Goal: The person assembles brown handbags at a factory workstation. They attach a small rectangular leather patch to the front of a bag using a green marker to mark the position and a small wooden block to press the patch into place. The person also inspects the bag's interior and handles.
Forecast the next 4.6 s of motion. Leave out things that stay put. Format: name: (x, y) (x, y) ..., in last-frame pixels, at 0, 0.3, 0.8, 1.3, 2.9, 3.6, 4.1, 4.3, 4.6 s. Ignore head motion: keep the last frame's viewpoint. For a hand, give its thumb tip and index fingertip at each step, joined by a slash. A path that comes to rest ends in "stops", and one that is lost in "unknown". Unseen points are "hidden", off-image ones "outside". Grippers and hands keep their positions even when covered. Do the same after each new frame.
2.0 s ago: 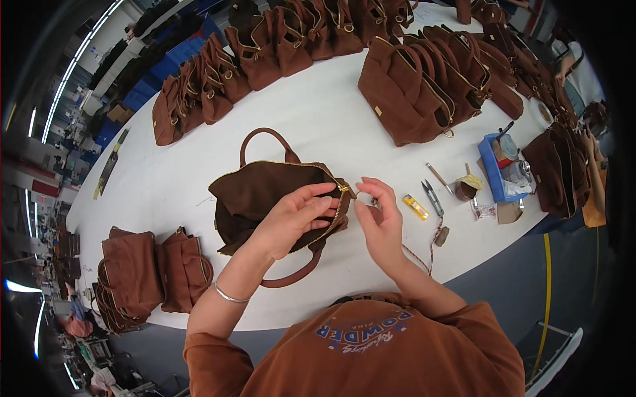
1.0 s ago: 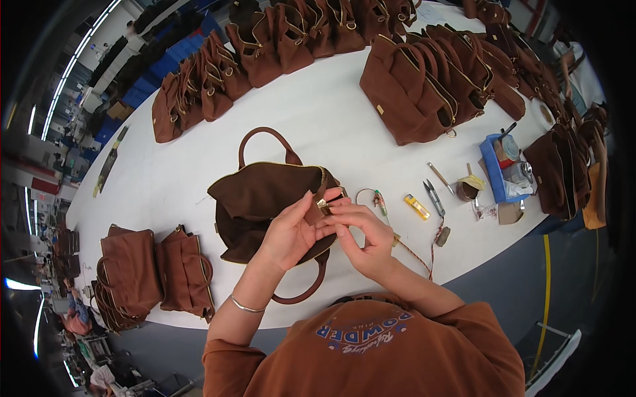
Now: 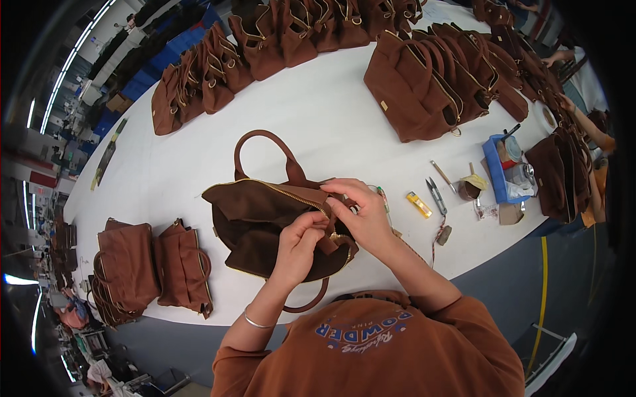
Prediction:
open brown handbag: (278, 226) (277, 225) (280, 223) (279, 221) (296, 228) (282, 227) (283, 225) (286, 227) (290, 218)
small tan block: (396, 233) (396, 233) (396, 233) (396, 233) (371, 203) (342, 190) (335, 196) (338, 187) (355, 167)
left hand: (319, 229)/(330, 221) (325, 215)/(297, 196) (320, 207)/(315, 195) (318, 204)/(315, 193) (335, 204)/(328, 202) (332, 213)/(331, 205) (332, 210)/(330, 203) (338, 214)/(337, 206) (337, 206)/(330, 193)
right hand: (331, 203)/(326, 188) (330, 205)/(324, 192) (330, 203)/(323, 194) (327, 202)/(323, 192) (384, 197)/(378, 202) (331, 191)/(345, 200) (334, 194)/(346, 197) (328, 184)/(340, 186) (358, 156)/(350, 170)

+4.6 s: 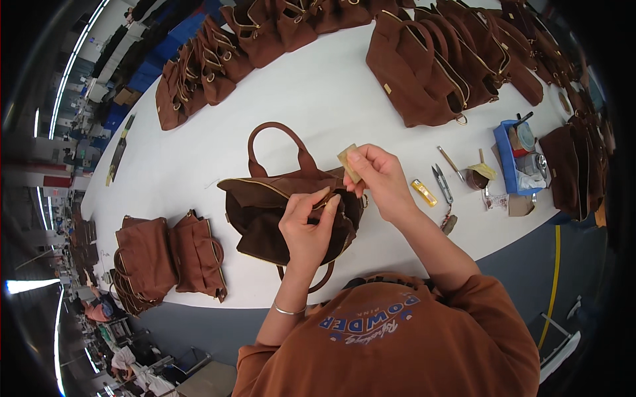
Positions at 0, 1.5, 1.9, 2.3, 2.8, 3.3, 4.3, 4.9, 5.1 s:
small tan block: (350, 162) (331, 247) (334, 242) (352, 227) (347, 233) (356, 232) stops
left hand: (334, 200)/(326, 188) (309, 256)/(319, 251) (324, 254)/(330, 246) (339, 247)/(343, 240) (343, 249)/(346, 241) (341, 250)/(345, 239) (338, 250)/(339, 244) stops
right hand: (351, 151)/(345, 165) (332, 251)/(331, 247) (334, 254)/(339, 248) (356, 231)/(352, 232) (351, 243)/(353, 237) (360, 226)/(352, 233) (355, 236)/(352, 240) (362, 221)/(354, 241) (360, 226)/(353, 240)

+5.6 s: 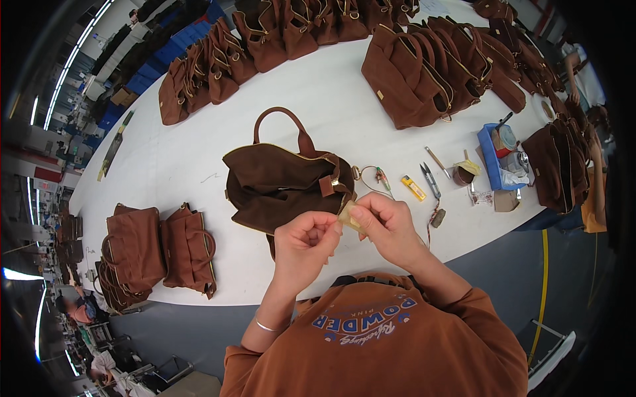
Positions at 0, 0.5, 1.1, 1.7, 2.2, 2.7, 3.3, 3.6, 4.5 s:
small tan block: (350, 214) (356, 193) (350, 194) (306, 213) (330, 226) (335, 228) hidden hidden (255, 197)
left hand: (339, 226)/(339, 223) (325, 218)/(332, 210) (301, 219)/(320, 216) (256, 306)/(258, 313) (257, 302)/(257, 303) (244, 283)/(244, 286) (233, 240)/(241, 239) (247, 208)/(250, 219) (256, 210)/(255, 211)
right hand: (355, 208)/(351, 217) (371, 186)/(347, 182) (382, 173)/(339, 184) (334, 184)/(296, 205) (324, 192)/(325, 231) (341, 187)/(326, 237) (323, 245)/(315, 252) (323, 236)/(314, 242) (246, 190)/(246, 191)

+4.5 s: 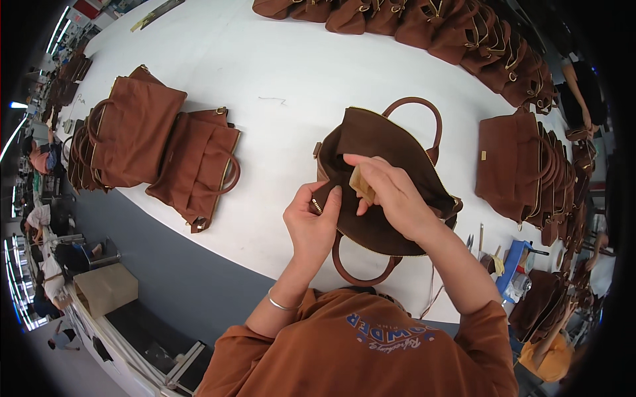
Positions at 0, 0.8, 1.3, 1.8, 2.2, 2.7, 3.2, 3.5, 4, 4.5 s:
open brown handbag: (386, 186) (384, 185) (385, 189) (386, 191) (387, 190) (386, 192) (388, 191) (387, 191) (390, 193) (397, 195)
small tan block: (362, 185) (332, 179) (317, 174) (323, 163) (327, 180) (322, 179) (328, 181) (336, 182) (321, 175) (346, 260)
right hand: (361, 172)/(347, 165) (336, 177)/(335, 171) (325, 175)/(325, 172) (327, 163)/(327, 158) (331, 179)/(331, 173) (328, 173)/(325, 169) (333, 180)/(334, 175) (337, 180)/(337, 176) (329, 184)/(327, 173) (341, 268)/(344, 256)

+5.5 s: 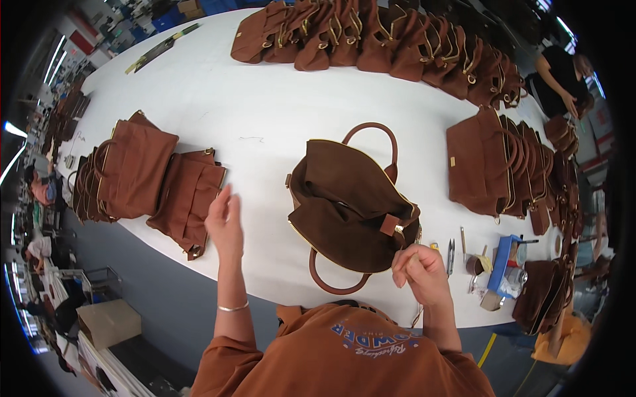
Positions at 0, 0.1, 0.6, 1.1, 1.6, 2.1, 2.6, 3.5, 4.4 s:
open brown handbag: (353, 206) (353, 206) (352, 227) (349, 251) (350, 251) (353, 251) stops
small tan block: hidden hidden (387, 231) (336, 194) (333, 175) (337, 195) (342, 199) (338, 206) (345, 190)
left hand: (236, 197)/(229, 185) (266, 178)/(261, 166) (325, 173)/(325, 171) (328, 198)/(328, 184) (331, 203)/(334, 191) (329, 210)/(330, 201) (331, 209)/(330, 206) (329, 208)/(330, 202) (334, 213)/(336, 206)
right hand: (401, 263)/(396, 267) (391, 262)/(384, 268) (375, 236)/(367, 222) (335, 187)/(336, 181) (327, 175)/(335, 173) (330, 196)/(343, 195) (331, 195)/(342, 199) (334, 192)/(341, 195) (339, 187)/(345, 193)

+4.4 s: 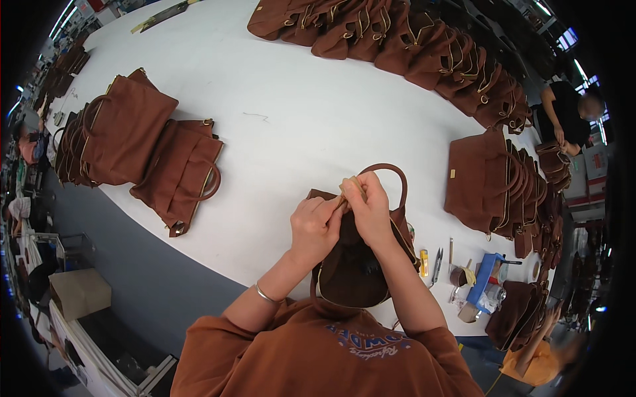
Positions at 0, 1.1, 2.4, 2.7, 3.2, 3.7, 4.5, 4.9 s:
small tan block: (352, 185) (352, 194) (347, 191) (351, 200) (348, 191) (346, 207) hidden hidden
right hand: (347, 180)/(352, 187) (343, 192)/(350, 195) (351, 177)/(352, 189) (343, 193)/(351, 196) (351, 179)/(352, 190) (342, 206)/(348, 200) (348, 213)/(344, 215) (351, 214)/(345, 217)

